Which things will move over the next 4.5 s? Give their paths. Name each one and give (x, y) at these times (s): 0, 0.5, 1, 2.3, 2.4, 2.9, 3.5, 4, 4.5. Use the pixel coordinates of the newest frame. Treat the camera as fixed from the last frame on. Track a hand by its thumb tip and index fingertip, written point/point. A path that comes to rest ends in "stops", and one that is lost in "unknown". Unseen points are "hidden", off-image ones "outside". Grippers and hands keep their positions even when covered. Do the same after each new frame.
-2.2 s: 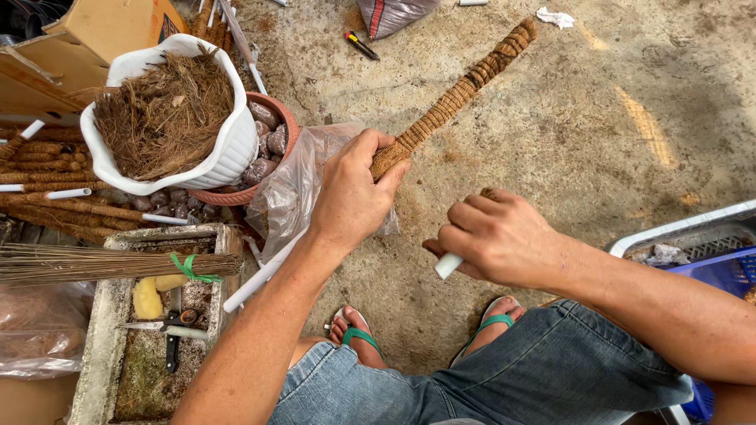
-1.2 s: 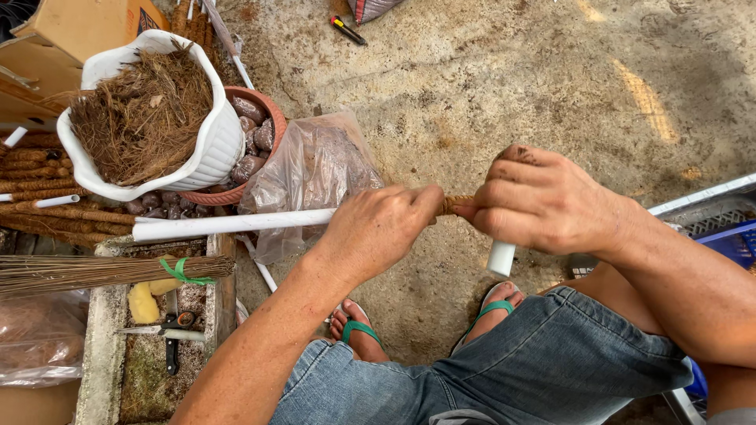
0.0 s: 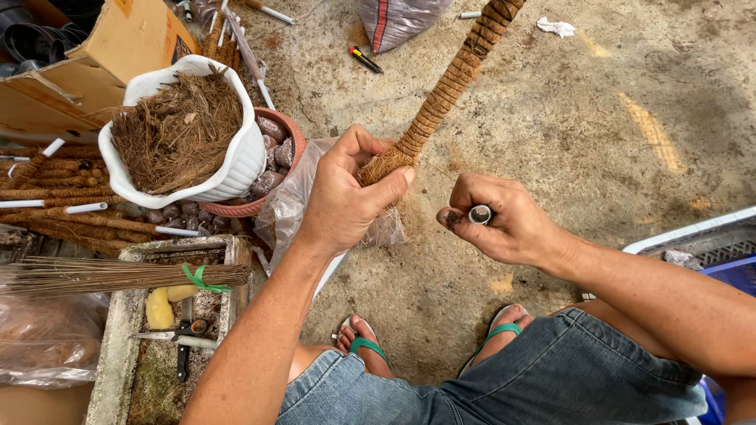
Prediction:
coir-wrapped white pole: (408, 149) (391, 144) (407, 162) (439, 256) (444, 260) (435, 161) (412, 143) (420, 150) (469, 170)
short pipe spool of thread: (481, 216) (464, 236) (465, 261) (508, 219) (506, 213) (491, 180) (464, 242) (494, 257) (529, 175)
left hand: (408, 173)/(389, 156) (390, 167)/(377, 152) (410, 175)/(409, 147) (448, 272)/(439, 271) (449, 277)/(441, 274) (416, 182)/(410, 172) (403, 168)/(391, 162) (405, 169)/(400, 160) (445, 187)/(446, 179)
right hand: (445, 220)/(467, 220) (443, 236)/(462, 221) (465, 268)/(461, 244) (475, 241)/(500, 219) (475, 239)/(501, 221) (469, 185)/(475, 199) (447, 256)/(457, 232) (454, 226)/(480, 232) (483, 181)/(477, 156)

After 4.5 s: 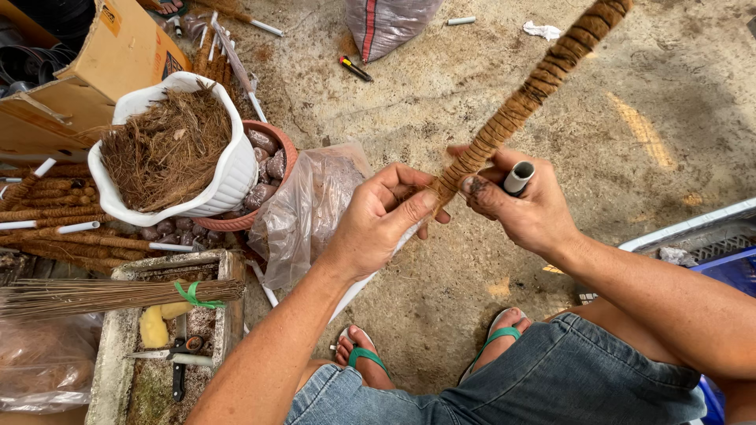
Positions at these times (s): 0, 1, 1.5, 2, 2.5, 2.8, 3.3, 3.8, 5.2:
coir-wrapped white pole: (455, 177) (492, 150) (497, 147) (505, 141) (503, 145) (488, 156) (483, 160) (476, 164) (474, 166)
short pipe spool of thread: (515, 181) (546, 153) (552, 154) (565, 147) (557, 151) (543, 158) (534, 168) (527, 172) (523, 180)
left hand: (431, 196)/(433, 187) (428, 197)/(443, 171) (425, 199)/(435, 191) (407, 219)/(432, 205) (426, 237)/(436, 225) (443, 254)/(452, 240) (459, 241)/(459, 227) (457, 223)/(449, 205) (461, 213)/(428, 168)
right hand: (470, 188)/(463, 163) (498, 155)/(470, 151) (503, 158)/(479, 152) (517, 146)/(492, 145) (509, 157)/(483, 154) (496, 169)/(473, 166) (484, 178)/(464, 175) (475, 183)/(461, 183) (471, 189)/(458, 187)

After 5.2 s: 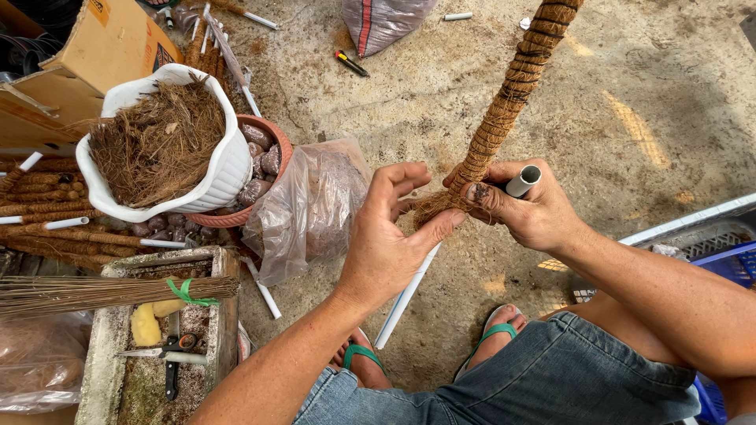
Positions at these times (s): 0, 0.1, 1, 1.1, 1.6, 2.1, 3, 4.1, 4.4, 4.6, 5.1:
coir-wrapped white pole: (472, 169) (472, 169) (470, 173) (467, 173) (472, 177) (477, 176) (468, 175) (452, 182) (408, 168) (410, 170) (397, 180)
short pipe spool of thread: (521, 183) (520, 183) (508, 186) (508, 186) (506, 195) (510, 197) (507, 200) (504, 216) (506, 227) (491, 225) (459, 293)
left hand: (459, 216)/(425, 170) (455, 217)/(430, 175) (457, 215)/(447, 204) (454, 215)/(443, 204) (468, 232)/(448, 200) (451, 215)/(452, 202) (440, 211)/(438, 205) (428, 204)/(431, 199) (389, 184)/(395, 177) (394, 187)/(398, 177) (397, 187)/(383, 176)
right hand: (469, 192)/(456, 189) (469, 194)/(455, 191) (458, 203)/(449, 187) (456, 205)/(449, 186) (461, 212)/(454, 185) (462, 211)/(456, 183) (459, 210)/(453, 179) (450, 234)/(449, 168) (452, 224)/(453, 211) (449, 220)/(437, 195) (445, 284)/(406, 259)

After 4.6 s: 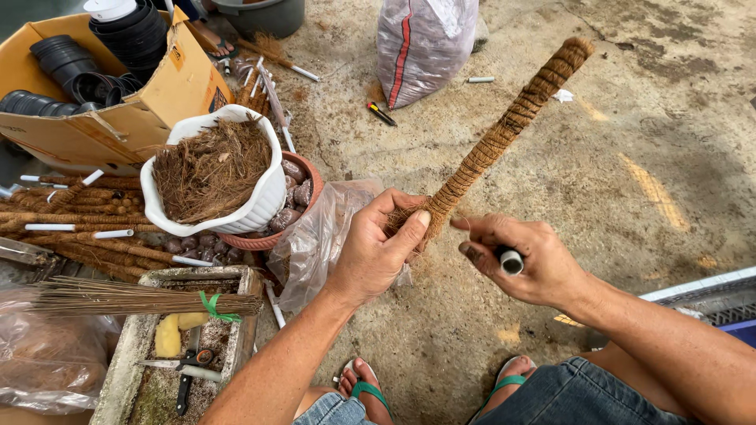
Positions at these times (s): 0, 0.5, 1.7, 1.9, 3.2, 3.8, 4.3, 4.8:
coir-wrapped white pole: (439, 205) (428, 213) (429, 258) (424, 272) (459, 227) (421, 211) (414, 207) (415, 215)
short pipe spool of thread: (509, 260) (478, 318) (498, 327) (510, 302) (482, 230) (479, 239) (454, 273) (453, 286)
left hand: (425, 218)/(429, 211) (427, 219)/(416, 209) (444, 266)/(448, 259) (448, 285)/(450, 279) (442, 257)/(427, 237) (415, 229)/(404, 213) (413, 221)/(399, 210) (418, 226)/(404, 213)
right hand: (471, 252)/(461, 229) (465, 309)/(432, 283) (484, 308)/(466, 290) (484, 289)/(482, 281) (455, 237)/(458, 241) (445, 247)/(464, 246) (434, 288)/(452, 271) (431, 291)/(450, 276)

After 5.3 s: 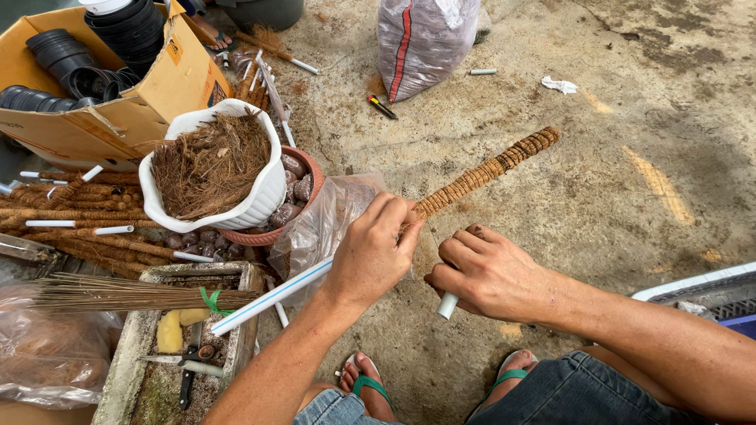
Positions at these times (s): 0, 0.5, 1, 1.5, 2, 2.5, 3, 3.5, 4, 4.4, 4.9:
coir-wrapped white pole: (411, 214) (404, 212) (396, 209) (419, 254) (456, 294) (420, 201) (420, 206) (415, 247) (441, 299) (451, 236) (430, 212)
short pipe spool of thread: (452, 295) (465, 319) (460, 325) (515, 271) (510, 227) (492, 232) (461, 289) (487, 301) (501, 244) (486, 213) (484, 238)
left hand: (419, 226)/(410, 220) (414, 219)/(411, 213) (406, 218)/(401, 213) (435, 266)/(440, 268) (465, 310)/(454, 308) (412, 219)/(402, 209) (421, 217)/(413, 209) (428, 255)/(431, 255) (439, 315)/(433, 312) (435, 261)/(426, 242) (417, 236)/(405, 214)
right hand: (445, 292)/(441, 279) (463, 307)/(462, 294) (454, 313)/(460, 300) (476, 257)/(500, 259) (480, 263)/(508, 248) (461, 244)/(474, 248) (447, 293)/(457, 275) (472, 286)/(477, 277) (471, 273)/(498, 260) (464, 240)/(466, 253) (453, 252)/(474, 257)

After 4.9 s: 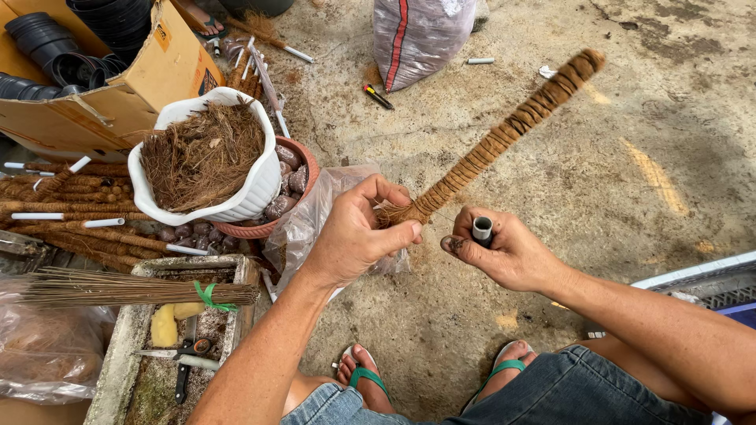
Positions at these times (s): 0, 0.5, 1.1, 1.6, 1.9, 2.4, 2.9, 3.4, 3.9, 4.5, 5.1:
coir-wrapped white pole: (428, 204) (432, 194) (480, 187) (497, 177) (503, 182) (522, 195) (542, 195) (547, 201) (535, 206) stops
short pipe spool of thread: (482, 231) (495, 259) (520, 203) (531, 198) (543, 198) (558, 216) (581, 215) (587, 219) (572, 224) (560, 227) (559, 233)
clear plastic bag of coir: (313, 218) (313, 218) (313, 218) (313, 218) (313, 218) (335, 237) (333, 228) (331, 226) (336, 232) (350, 226) (352, 246)
clump of brown coir fiber: hidden hidden hidden hidden hidden hidden (297, 256) (296, 256) (296, 256) (314, 238) (317, 280)
left hand: (414, 229)/(403, 206) (431, 212)/(418, 194) (450, 226)/(443, 207) (441, 224)/(444, 200) (421, 213)/(416, 176) (315, 232)/(277, 217) (338, 234)/(334, 216) (324, 253)/(294, 245) (301, 261)/(291, 261) (312, 233)/(308, 235) (326, 270)/(310, 266)
right hand: (450, 246)/(472, 251) (456, 242)/(479, 247) (478, 204)/(480, 216) (484, 199)/(489, 215) (498, 194)/(511, 223) (518, 210)/(543, 240) (539, 213)/(551, 224) (545, 218)/(551, 225) (532, 223)/(545, 234) (522, 226)/(531, 221) (525, 233)/(529, 219)

